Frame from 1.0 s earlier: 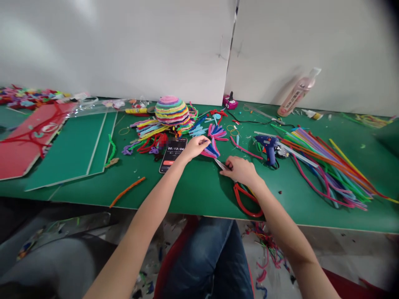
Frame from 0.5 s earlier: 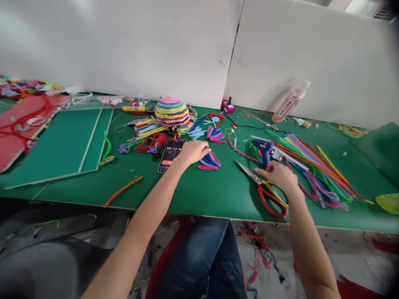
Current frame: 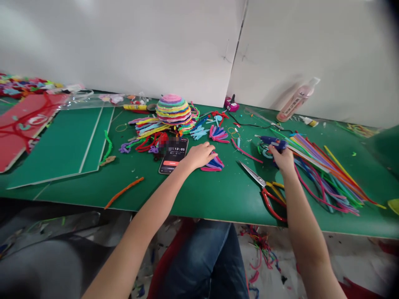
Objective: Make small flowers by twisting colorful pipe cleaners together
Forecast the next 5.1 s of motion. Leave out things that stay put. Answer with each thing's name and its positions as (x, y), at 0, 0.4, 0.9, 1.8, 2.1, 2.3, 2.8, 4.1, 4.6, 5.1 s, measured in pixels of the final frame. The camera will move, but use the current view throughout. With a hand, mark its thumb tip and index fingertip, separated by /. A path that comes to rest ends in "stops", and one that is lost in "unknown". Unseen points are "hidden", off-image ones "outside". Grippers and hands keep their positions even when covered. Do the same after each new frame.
blue hot glue gun: (276, 144) (255, 158) (246, 164) (248, 161) (247, 161) (248, 160) (266, 140) stops
long pink pipe cleaner: (246, 154) (246, 154) (246, 154) (246, 154) (246, 154) (246, 154) (246, 154) (234, 149) (219, 116) (251, 149)
left hand: (216, 154)/(214, 151) (217, 152)/(215, 143) (220, 161)/(219, 147) (217, 168)/(220, 153) (217, 168)/(220, 154) (217, 168)/(219, 155) (218, 166)/(216, 153) (225, 148)/(222, 156) (203, 125)/(203, 137) (227, 153)/(222, 162)
right hand: (269, 145)/(270, 146) (245, 164)/(248, 162) (242, 170)/(245, 171) (246, 167)/(252, 169) (245, 167)/(252, 169) (246, 164)/(252, 167) (256, 144)/(264, 146) (242, 149)/(238, 150) (255, 153)/(254, 150) (227, 152)/(227, 154)

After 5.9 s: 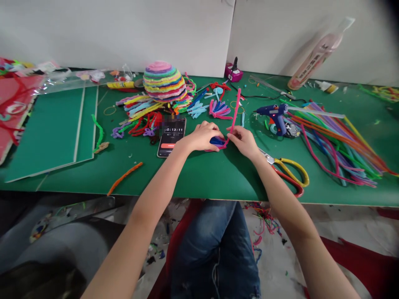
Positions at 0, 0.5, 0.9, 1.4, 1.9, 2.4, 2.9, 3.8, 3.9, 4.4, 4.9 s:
pink, purple and blue pipe cleaner petal fan: (218, 142) (219, 142) (220, 141) (220, 139) (220, 139) (221, 140) (221, 141) (222, 142) (222, 141) (224, 129) (238, 132)
long pink pipe cleaner: (236, 113) (231, 120) (240, 122) (241, 123) (244, 121) (245, 122) (242, 123) (246, 121) (250, 122) (218, 93) (219, 120)
left hand: (219, 150)/(223, 140) (218, 149)/(220, 143) (218, 148)/(219, 146) (219, 149)/(223, 149) (221, 149)/(224, 150) (226, 149)/(224, 144) (225, 150)/(223, 144) (226, 139)/(222, 135) (226, 137)/(222, 134) (225, 121)/(216, 122) (239, 130)/(227, 123)
right hand: (228, 135)/(226, 131) (226, 137)/(225, 137) (229, 140)/(231, 138) (229, 140)/(231, 138) (229, 141)/(232, 137) (230, 143)/(232, 138) (233, 144)/(232, 140) (233, 138)/(232, 140) (232, 137)/(233, 137) (232, 130)/(233, 129) (243, 124)/(242, 122)

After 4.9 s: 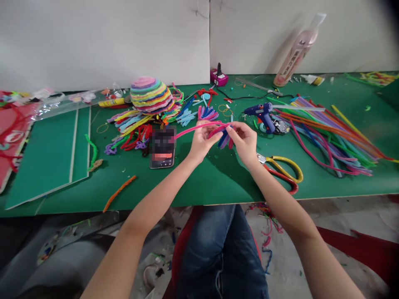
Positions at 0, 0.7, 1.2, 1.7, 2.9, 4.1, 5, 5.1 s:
pink, purple and blue pipe cleaner petal fan: (223, 136) (216, 139) (217, 143) (214, 146) (217, 138) (217, 137) (220, 134) (221, 130)
long pink pipe cleaner: (201, 127) (189, 126) (190, 115) (212, 115) (225, 133) (228, 134) (230, 130) (233, 131)
left hand: (223, 134)/(213, 128) (213, 125)/(215, 124) (216, 126)/(216, 130) (219, 129)/(216, 132) (220, 135)/(222, 133) (219, 136)/(219, 135) (211, 121)/(217, 137) (214, 125)/(216, 131)
right hand: (227, 127)/(227, 126) (222, 133)/(222, 129) (222, 134)/(222, 133) (218, 139)/(217, 137) (221, 139)/(222, 132) (226, 134)/(224, 134) stops

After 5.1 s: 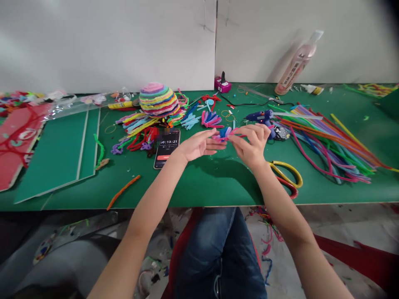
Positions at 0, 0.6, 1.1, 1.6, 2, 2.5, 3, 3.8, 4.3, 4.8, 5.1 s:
blue hot glue gun: (264, 116) (264, 116) (265, 114) (238, 133) (236, 136) (237, 137) (237, 138) (246, 132) (259, 121) stops
pink, purple and blue pipe cleaner petal fan: (223, 134) (208, 121) (206, 121) (201, 113) (200, 113) (199, 112) (198, 111) (198, 112) (204, 116) (204, 117) (210, 121)
long pink pipe cleaner: (235, 135) (224, 98) (213, 98) (208, 90) (225, 100) (229, 99) (230, 109) (230, 115) (218, 94) (236, 112) (242, 121)
left hand: (217, 129)/(219, 135) (208, 126)/(200, 126) (201, 122)/(198, 123) (198, 118)/(192, 121) (202, 119)/(194, 120) (200, 117)/(192, 117) (200, 117)/(189, 116) (201, 118)/(189, 117) (204, 122)/(197, 122) (208, 123)/(197, 122) (217, 131)/(202, 123)
right hand: (230, 137)/(227, 137) (259, 130)/(269, 128) (258, 119)/(263, 122) (230, 139)/(239, 142) (229, 141)/(238, 145) (233, 142)/(240, 146) (234, 143)/(241, 148) (238, 134)/(243, 134) (251, 125)/(258, 131) (227, 138)/(232, 132) (224, 131)/(226, 127)

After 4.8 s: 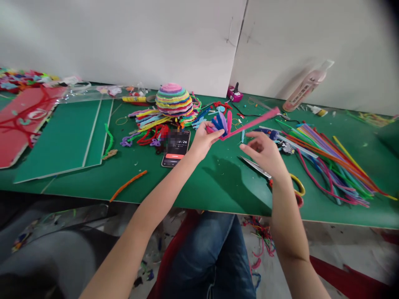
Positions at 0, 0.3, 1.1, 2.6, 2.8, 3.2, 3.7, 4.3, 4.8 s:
pink, purple and blue pipe cleaner petal fan: (221, 124) (226, 128) (227, 129) (228, 145) (229, 150) (229, 150) (224, 149) (223, 148) (222, 145)
long pink pipe cleaner: (252, 124) (257, 133) (254, 134) (253, 136) (252, 136) (251, 137) (247, 143) (247, 143) (246, 147)
left hand: (224, 130)/(213, 127) (232, 138)/(218, 129) (228, 137)/(218, 131) (228, 145)/(229, 141) (229, 146)/(228, 142) (228, 145)/(228, 142) (225, 144)/(223, 144) stops
right hand: (240, 147)/(244, 141) (239, 140)/(240, 136) (242, 135)/(240, 137) (239, 135)/(236, 141) (238, 135)/(237, 147) (237, 137)/(235, 145) (230, 145)/(230, 144) stops

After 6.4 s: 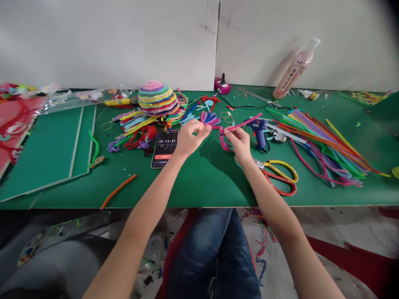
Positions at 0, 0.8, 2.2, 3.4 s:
pink, purple and blue pipe cleaner petal fan: (224, 139) (213, 136) (214, 137) (217, 126)
long pink pipe cleaner: (243, 124) (214, 112) (234, 118) (230, 135)
left hand: (211, 128)/(203, 135) (214, 137)/(216, 132) (220, 141)/(222, 136) (212, 127)/(213, 128)
right hand: (225, 130)/(225, 132) (216, 140)/(218, 134) (220, 140)/(221, 140) (227, 135)/(223, 135)

